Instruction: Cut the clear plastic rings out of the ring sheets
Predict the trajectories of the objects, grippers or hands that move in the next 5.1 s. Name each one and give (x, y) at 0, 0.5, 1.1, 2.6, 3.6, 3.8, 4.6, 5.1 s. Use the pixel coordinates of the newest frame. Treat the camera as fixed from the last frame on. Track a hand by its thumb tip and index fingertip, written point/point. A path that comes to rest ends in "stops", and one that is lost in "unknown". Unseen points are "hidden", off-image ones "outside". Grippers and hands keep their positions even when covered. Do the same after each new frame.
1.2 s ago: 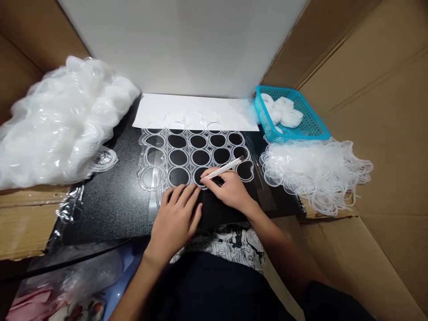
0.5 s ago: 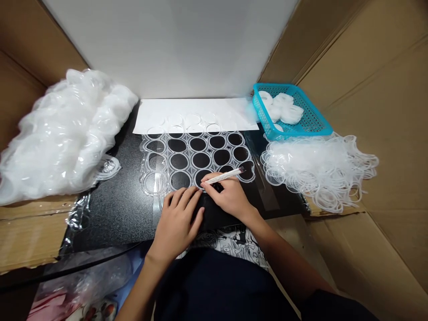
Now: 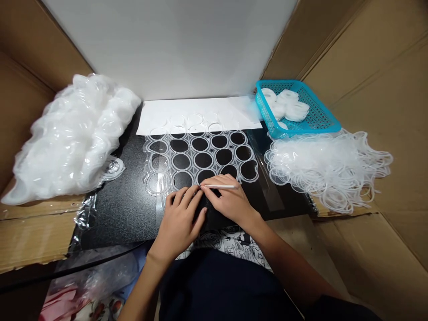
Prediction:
white craft knife: (220, 186) (212, 199) (223, 178) (222, 179) (232, 178) (233, 177) (225, 180) (230, 175)
left hand: (202, 208)/(205, 190) (203, 212)/(205, 190) (201, 212)/(204, 191) (198, 209)/(203, 193) (216, 214)/(215, 199) stops
right hand: (205, 185)/(201, 189) (205, 190)/(196, 186) (204, 183)/(199, 185) (204, 184)/(199, 187) (212, 186)/(208, 189) (212, 186)/(208, 189) (208, 180)/(201, 180) (210, 187)/(206, 191)

